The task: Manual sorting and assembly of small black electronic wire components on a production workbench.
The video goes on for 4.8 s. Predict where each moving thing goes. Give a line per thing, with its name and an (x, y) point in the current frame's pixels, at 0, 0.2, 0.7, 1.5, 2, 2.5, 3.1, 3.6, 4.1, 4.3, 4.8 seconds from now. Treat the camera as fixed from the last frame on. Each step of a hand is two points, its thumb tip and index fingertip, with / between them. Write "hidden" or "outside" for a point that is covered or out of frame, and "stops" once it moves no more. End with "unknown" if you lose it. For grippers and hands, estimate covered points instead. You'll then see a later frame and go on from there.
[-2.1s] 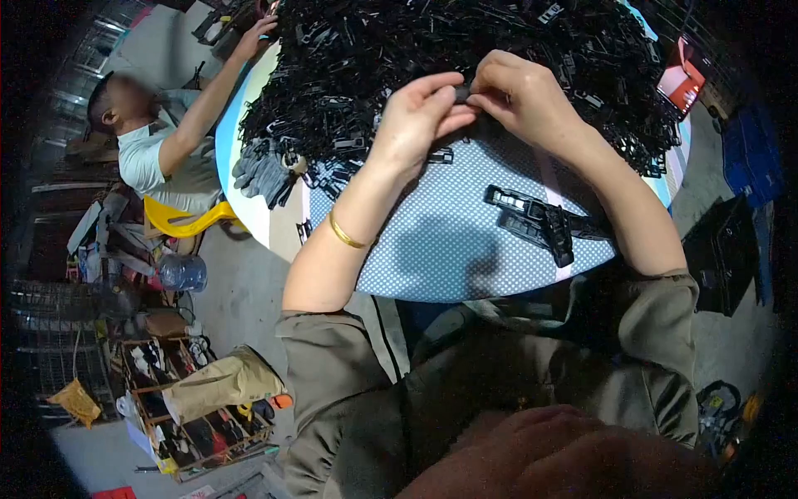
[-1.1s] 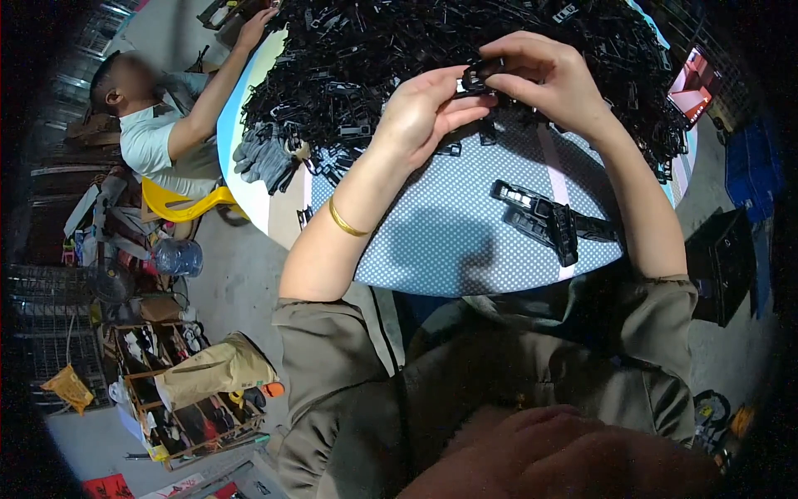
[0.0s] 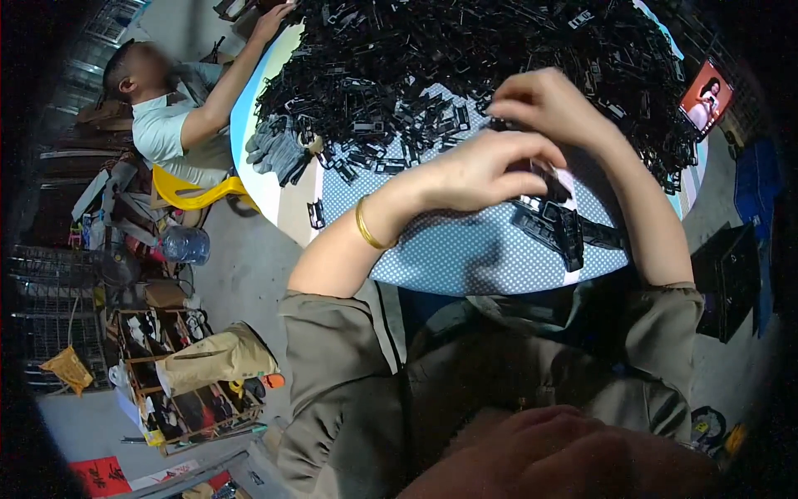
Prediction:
black plastic clip: hidden hidden hidden (478, 78) (499, 105) (517, 131) (526, 143) (491, 89) (488, 88) (498, 91) (499, 91)
left hand: (538, 188)/(556, 164) (480, 84)/(482, 76) (428, 47)/(441, 29) (471, 80)/(474, 67) (453, 67)/(477, 57) (517, 133)/(523, 109) (524, 147)/(531, 120) (469, 88)/(482, 74) (463, 83)/(478, 73) (472, 86)/(479, 73) (487, 94)/(486, 65)
right hand: (501, 110)/(499, 98) (504, 139)/(498, 116) (499, 125)/(490, 107) (511, 85)/(503, 71) (485, 100)/(473, 79) outside outside (510, 69)/(494, 49) (509, 96)/(500, 71) (511, 101)/(500, 73) (509, 101)/(497, 82)

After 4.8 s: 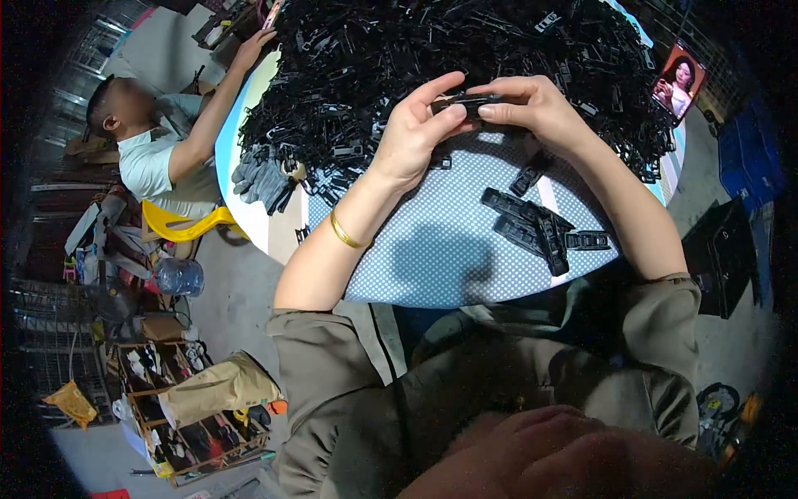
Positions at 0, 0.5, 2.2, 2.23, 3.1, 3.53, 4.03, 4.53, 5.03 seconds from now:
black plastic clip: (471, 104) (493, 179) (488, 186) stops
black plastic clip: hidden hidden (457, 102) (456, 102) (489, 133) (475, 123) (454, 91) (462, 107) (460, 99)
left hand: (459, 108)/(457, 79) (505, 175)/(512, 171) (446, 103)/(446, 87) (449, 104)/(445, 87) (492, 141)/(493, 117) (480, 122)/(482, 106) (431, 93)/(441, 82) (445, 103)/(453, 89) (459, 108)/(455, 83)
right hand: (481, 112)/(469, 94) (540, 36)/(534, 27) (472, 93)/(479, 98) (471, 95)/(479, 100) (423, 9)/(414, 1) (431, 20)/(433, 10) (474, 77)/(484, 68) (468, 96)/(469, 86) (463, 98)/(465, 88)

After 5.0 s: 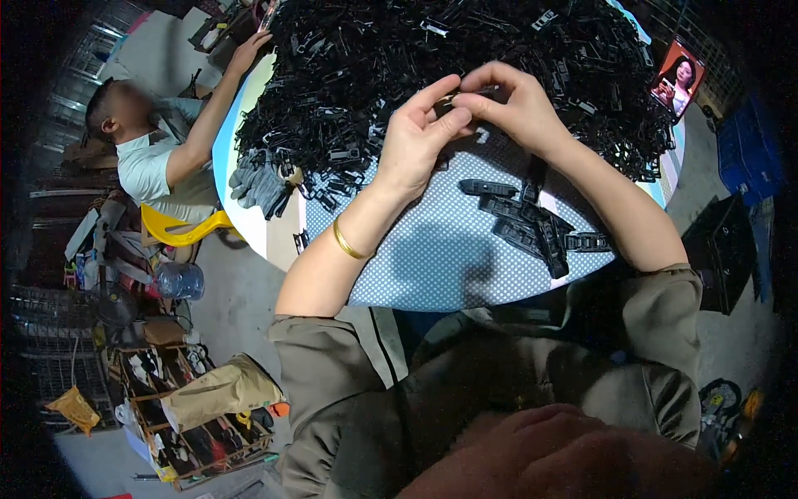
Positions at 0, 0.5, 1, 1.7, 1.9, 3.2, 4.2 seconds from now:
black plastic clip: (459, 100) (459, 101) (495, 174) stops
black plastic clip: hidden hidden hidden (450, 105) (451, 103) (450, 109) (445, 88)
left hand: (458, 109)/(453, 83) (457, 112)/(459, 84) (500, 163)/(506, 151) (440, 92)/(443, 90) (427, 85)/(436, 84) (440, 97)/(454, 88) (413, 85)/(434, 78)
right hand: (461, 98)/(464, 88) (476, 75)/(462, 74) (494, 21)/(501, 15) (478, 24)/(480, 14) (483, 29)/(483, 18) (467, 101)/(460, 88) (466, 71)/(447, 45)

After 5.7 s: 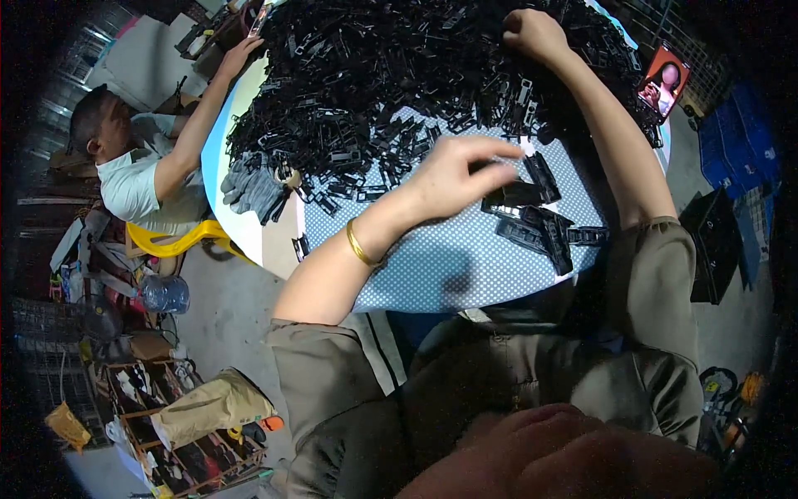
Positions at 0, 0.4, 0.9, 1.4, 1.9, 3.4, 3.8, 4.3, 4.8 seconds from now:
black plastic clip: hidden (435, 97) (422, 92) (464, 108) (458, 104) (472, 110) (448, 97) (459, 111) (445, 112)
left hand: (506, 174)/(514, 153) (448, 98)/(455, 85) (426, 100)/(437, 96) (446, 106)/(452, 99) (439, 105)/(445, 94) (445, 103)/(450, 93) (418, 96)/(433, 87) (438, 106)/(447, 97) (449, 110)/(441, 96)
right hand: (509, 30)/(509, 18) (462, 102)/(456, 84) (499, 74)/(500, 63) (476, 88)/(484, 104) (477, 92)/(484, 100) (439, 7)/(445, 3) (477, 81)/(461, 59) (499, 118)/(482, 97) (486, 123)/(473, 102)

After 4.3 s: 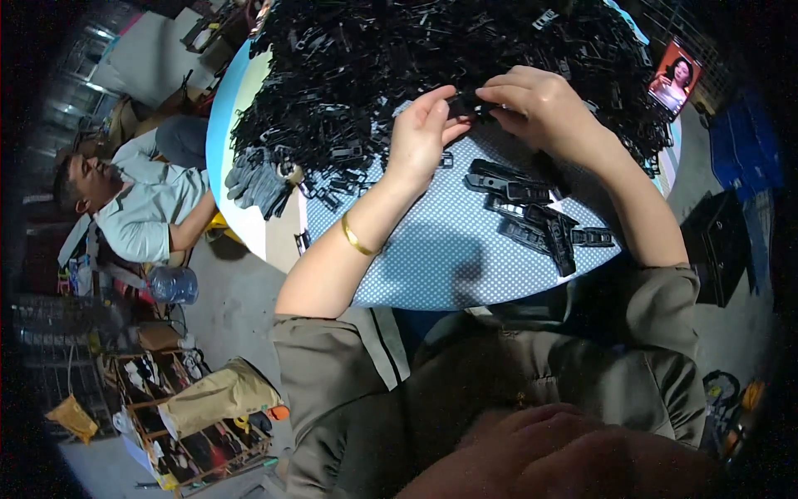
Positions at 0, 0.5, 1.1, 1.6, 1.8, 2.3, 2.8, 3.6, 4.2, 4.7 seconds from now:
black plastic clip: (464, 105) (449, 106) (465, 100) (528, 207) (533, 200) stops
black plastic clip: hidden hidden hidden hidden hidden (438, 87) (426, 89) (449, 89) (458, 103) (462, 104)
left hand: (442, 101)/(451, 90) (452, 105)/(445, 90) (456, 102)/(453, 78) (525, 221)/(544, 195) (517, 179)/(524, 167) (451, 90)/(460, 77) (432, 90)/(437, 79) (425, 89)/(437, 87) (441, 96)/(454, 92) (471, 114)/(470, 92)
right hand: (504, 113)/(486, 92) (491, 119)/(476, 96) (485, 109)/(472, 89) (500, 82)/(491, 66) (476, 83)/(465, 62) (464, 89)/(459, 72) (475, 128)/(459, 115) (494, 79)/(488, 64) (476, 107)/(468, 93) (492, 73)/(475, 64)

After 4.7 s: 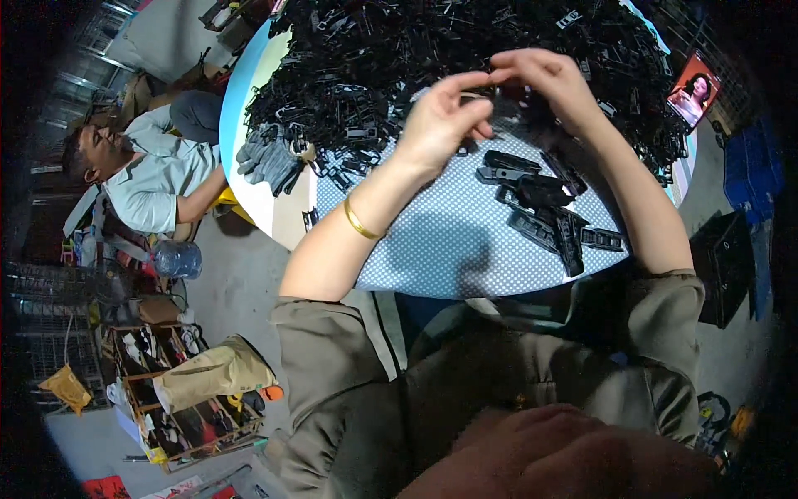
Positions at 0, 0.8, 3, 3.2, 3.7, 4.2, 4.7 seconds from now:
black plastic clip: (480, 96) (467, 93) (574, 265) stops
black plastic clip: hidden hidden hidden hidden (462, 61) (481, 110) (477, 93)
left hand: (490, 105)/(490, 83) (445, 85)/(456, 80) (467, 84)/(470, 58) (466, 81)/(468, 54) (451, 77)/(449, 56) (486, 98)/(493, 89) (486, 103)/(491, 92)
right hand: (513, 66)/(497, 56) (470, 64)/(470, 53) (511, 112)/(511, 91) (515, 106)/(512, 89) (519, 63)/(511, 39) (504, 84)/(500, 49) (497, 98)/(492, 88)

